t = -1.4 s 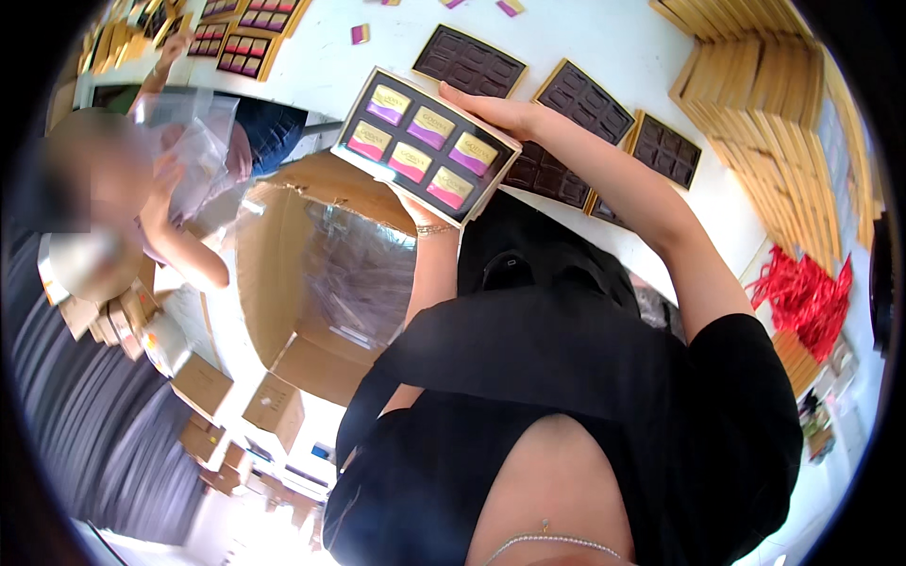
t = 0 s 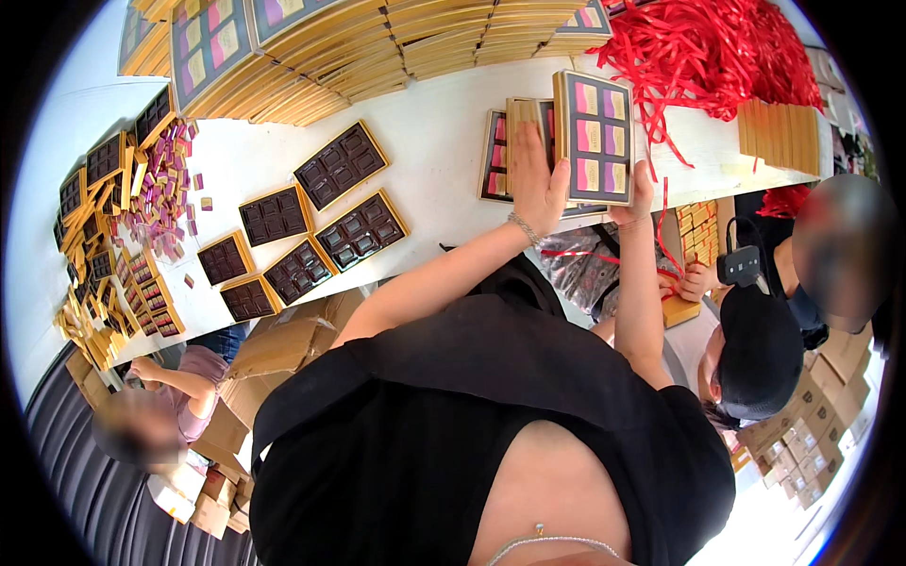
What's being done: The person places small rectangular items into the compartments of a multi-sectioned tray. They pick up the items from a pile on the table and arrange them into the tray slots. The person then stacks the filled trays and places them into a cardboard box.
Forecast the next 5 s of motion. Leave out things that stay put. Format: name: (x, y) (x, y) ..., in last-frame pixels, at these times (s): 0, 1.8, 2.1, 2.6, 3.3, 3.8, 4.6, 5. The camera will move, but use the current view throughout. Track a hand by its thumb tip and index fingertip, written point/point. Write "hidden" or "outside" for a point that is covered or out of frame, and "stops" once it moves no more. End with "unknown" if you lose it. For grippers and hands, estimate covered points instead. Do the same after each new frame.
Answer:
stack of filled chocolate boxes: (592, 139) (654, 143) (630, 123) (743, 86) outside outside hidden hidden
filled chocolate box: (501, 156) (501, 156) (501, 156) (501, 156) (488, 143) (597, 147) hidden hidden
left hand: (583, 177)/(531, 124) (630, 178)/(609, 120) (585, 129)/(539, 109) (639, 58)/(600, 25) (486, 190)/(515, 163) (565, 208)/(594, 154) (527, 83)/(550, 34) (294, 302)/(260, 280)
right hand: (645, 163)/(603, 143) (658, 174)/(636, 150) (636, 145)/(611, 137) (700, 95)/(669, 74) outside (644, 133)/(627, 121) outside (380, 237)/(369, 195)

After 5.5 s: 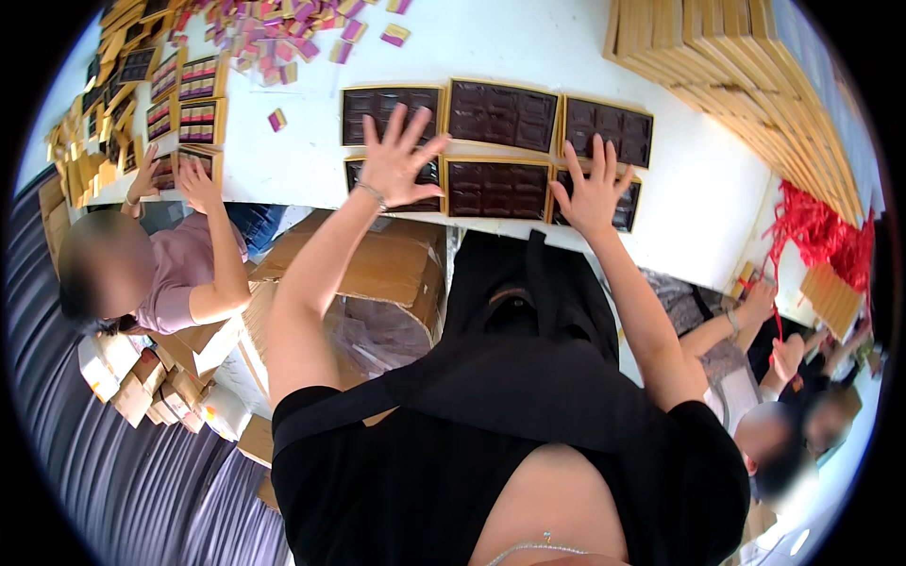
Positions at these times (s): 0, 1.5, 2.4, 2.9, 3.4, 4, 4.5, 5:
gold-edged brown tray: (391, 115) (486, 114) stops
gold-edged brown tray: (503, 115) (591, 119) stops
gold-edged brown tray: (606, 132) (676, 146) stops
gold-edged brown tray: (392, 184) (481, 175) stops
gold-edged brown tray: (497, 188) (581, 187) stops
gold-edged brown tray: (595, 198) (657, 201) stops
pink and gold chocolate: hidden hidden (436, 42) (449, 84) (452, 96) stops
purple and gold chocolate: hidden hidden (495, 26) (461, 114) (450, 126) stops
purple and gold chocolate: hidden hidden hidden hidden hidden (474, 103) (478, 126) (484, 127)
pink and gold chocolate: hidden hidden hidden hidden hidden (441, 36) (442, 29) (487, 100)
left hand: (439, 191)/(450, 136) (450, 38)/(450, 2) (430, 44)/(443, 30) (455, 90)/(457, 68) (457, 95)/(456, 85) (436, 42)/(445, 28) (447, 43)/(447, 24) (489, 112)/(496, 91)
right hand: (556, 179)/(570, 144) outside (500, 43)/(492, 28) (475, 134)/(463, 117) (471, 140)/(460, 116) (488, 111)/(480, 98) (489, 179)/(487, 134) (489, 48)/(479, 36)

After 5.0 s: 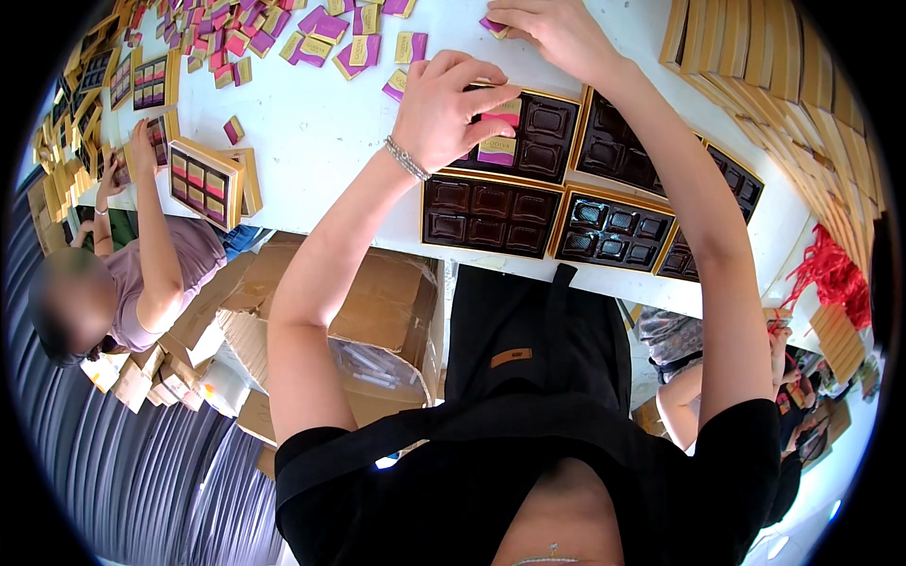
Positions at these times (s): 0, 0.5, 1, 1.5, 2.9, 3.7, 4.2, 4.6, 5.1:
purple and gold chocolate: (498, 23) (551, 158) (538, 158) stops
purple and gold chocolate: hidden hidden hidden (515, 14) (603, 152) stops
purple and gold chocolate: hidden hidden hidden (584, 29) (625, 158) (638, 164) stops
purple and gold chocolate: hidden hidden hidden hidden hidden (588, 76) (666, 185) (668, 176) (668, 175)
purple and gold chocolate: hidden hidden hidden hidden hidden (652, 113) (717, 206) (705, 196) (705, 196)
left hand: (501, 123)/(513, 96) (498, 96)/(513, 84) (536, 33)/(541, 22) (515, 30)/(518, 20) (582, 225)/(596, 153) (593, 55)/(593, 49) (655, 177)/(671, 168) (626, 227)/(666, 171) (583, 94)/(601, 48)
right hand: (505, 33)/(492, 16) (555, 147)/(555, 138) (550, 154)/(552, 136) (592, 35)/(589, 21) (602, 206)/(621, 166) (663, 101)/(652, 90) (721, 197)/(718, 182) (714, 200)/(712, 204) (668, 210)/(697, 176)

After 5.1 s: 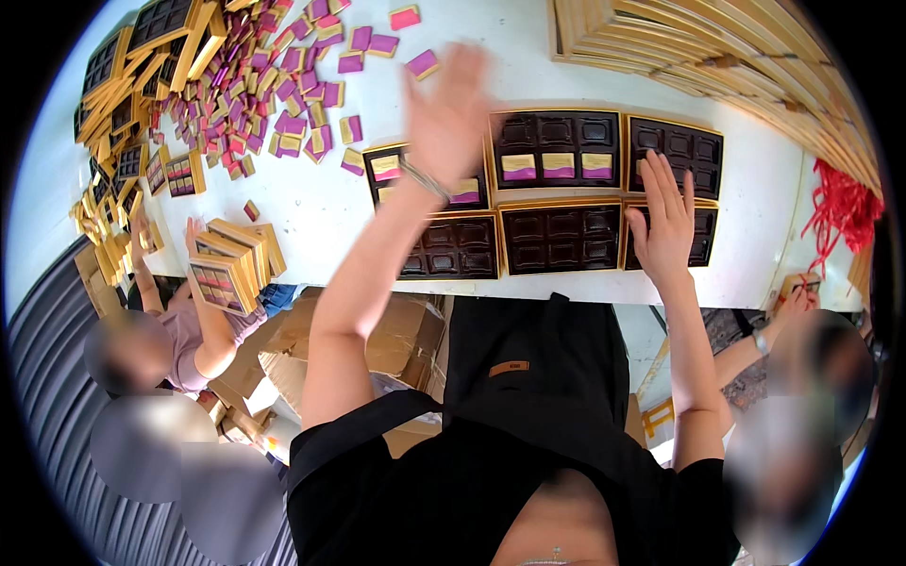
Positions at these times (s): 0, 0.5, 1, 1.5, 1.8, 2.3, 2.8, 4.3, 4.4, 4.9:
purple and gold chocolate: hidden (382, 98) (415, 268) stops
purple and gold chocolate: hidden (372, 39) (449, 264) (449, 258) (442, 264) stops
purple and gold chocolate: hidden hidden (355, 162) (355, 162) (355, 162) (338, 169) (488, 256) (476, 261) stops
purple and gold chocolate: hidden hidden hidden hidden hidden (399, 123) (536, 248) (527, 257) stops
purple and gold chocolate: hidden hidden hidden hidden hidden hidden hidden (382, 189) (500, 229) (603, 253)
purple and gold chocolate: hidden hidden hidden hidden hidden hidden hidden (549, 188) (621, 220) (636, 241)
left hand: (495, 120)/(492, 74) (372, 97)/(374, 82) (415, 269)/(419, 259) (446, 292)/(433, 258) (416, 261)/(395, 229) (362, 185)/(357, 176) (490, 290)/(487, 254) (386, 190)/(386, 173) (491, 227)/(495, 205) (595, 251)/(604, 241)
right hand: (615, 201)/(632, 156) (385, 62)/(385, 56) (452, 262)/(451, 254) (475, 305)/(454, 264) (432, 227)/(412, 208) (409, 138)/(399, 123) (538, 274)/(528, 249) (551, 206)/(552, 181) (619, 235)/(626, 215) (637, 257)/(637, 241)

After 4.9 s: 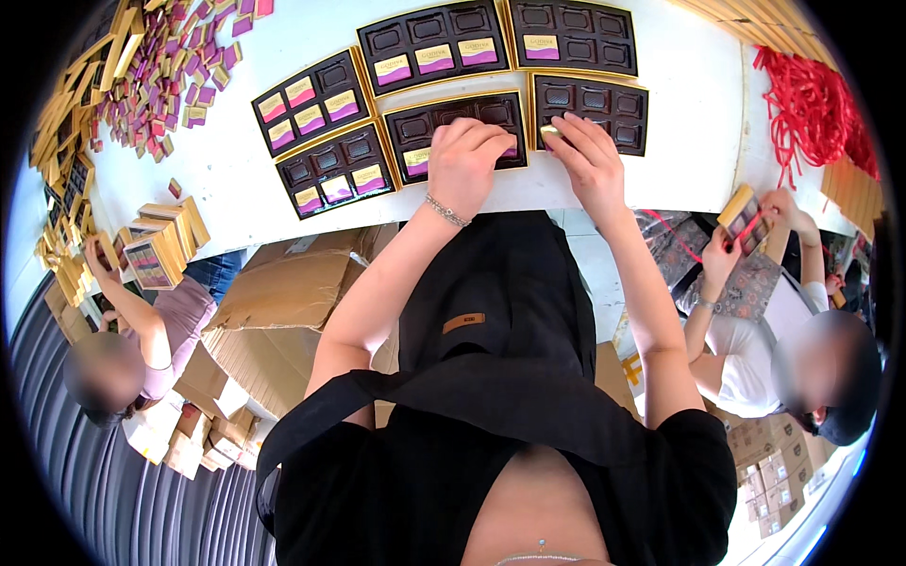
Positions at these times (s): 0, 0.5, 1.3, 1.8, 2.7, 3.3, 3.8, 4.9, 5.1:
purple and gold chocolate: hidden hidden (234, 115) (365, 185) (456, 155) stops
purple and gold chocolate: hidden hidden (262, 67) (366, 67) (592, 130) hidden hidden (589, 136) (589, 136)
purple and gold chocolate: hidden hidden hidden hidden hidden (199, 119) (232, 102) (575, 46) (588, 50)
purple and gold chocolate: hidden hidden hidden hidden hidden (237, 30) (250, 42) (611, 53) (616, 54)
left hand: (503, 152)/(509, 138) (504, 185)/(507, 145) (253, 117)/(241, 100) (384, 196)/(370, 158) (459, 192)/(475, 164) (228, 119)/(211, 110) (241, 101)/(227, 88) (577, 48)/(570, 29) (581, 86)/(580, 42)
right hand: (558, 156)/(551, 134) (555, 158)/(559, 123) (256, 64)/(257, 67) (464, 140)/(445, 144) (589, 165)/(602, 115) (430, 50)/(403, 23) (261, 42)/(244, 41) (619, 51)/(627, 48) (599, 78)/(614, 47)

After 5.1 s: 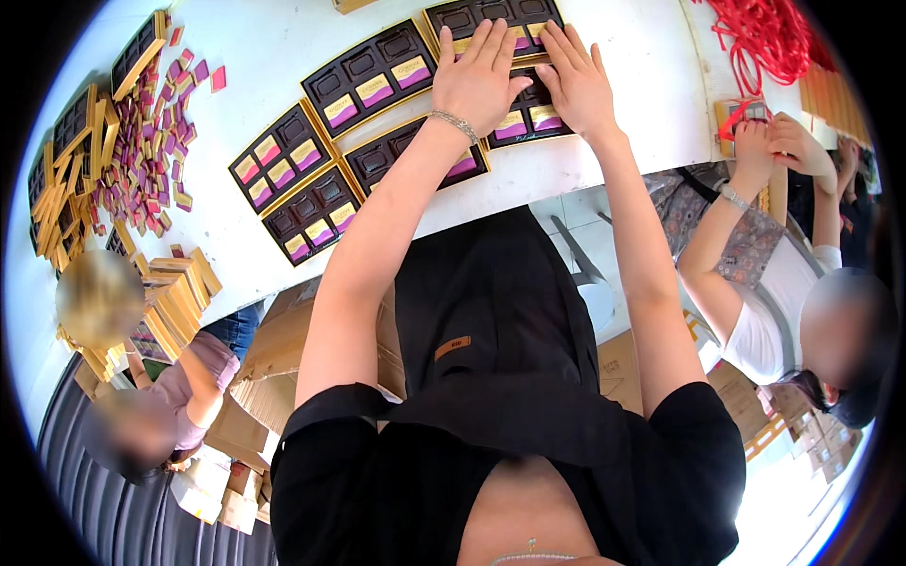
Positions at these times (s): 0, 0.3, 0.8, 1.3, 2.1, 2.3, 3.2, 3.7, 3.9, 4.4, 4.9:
purple and gold chocolate: (515, 38) (507, 39) (491, 42) stops
purple and gold chocolate: hidden hidden (190, 198) (208, 203) (235, 212) (237, 229) (576, 110) (596, 113) (606, 117) (561, 111) (473, 106)
pink and gold chocolate: (218, 78) (218, 78) (218, 78) (218, 78) (218, 78) (218, 78) (218, 78) (220, 80) (218, 90) (212, 170) (279, 142)
left hand: (522, 75)/(509, 32) (549, 80)/(513, 28) (197, 194)/(177, 202) (193, 198)/(183, 194) (216, 223)/(197, 228) (190, 190)/(178, 194) (191, 201)/(188, 195) (238, 77)/(224, 70) (226, 83)/(224, 77) (227, 165)/(223, 146) (303, 166)/(267, 132)
right hand: (537, 61)/(543, 27) (539, 72)/(544, 28) (555, 79)/(557, 37) (600, 100)/(624, 67) (265, 213)/(243, 208) (243, 224)/(233, 215) (585, 103)/(603, 92) (594, 103)/(611, 80) (615, 104)/(624, 87) (514, 68)/(518, 41) (308, 126)/(293, 124)

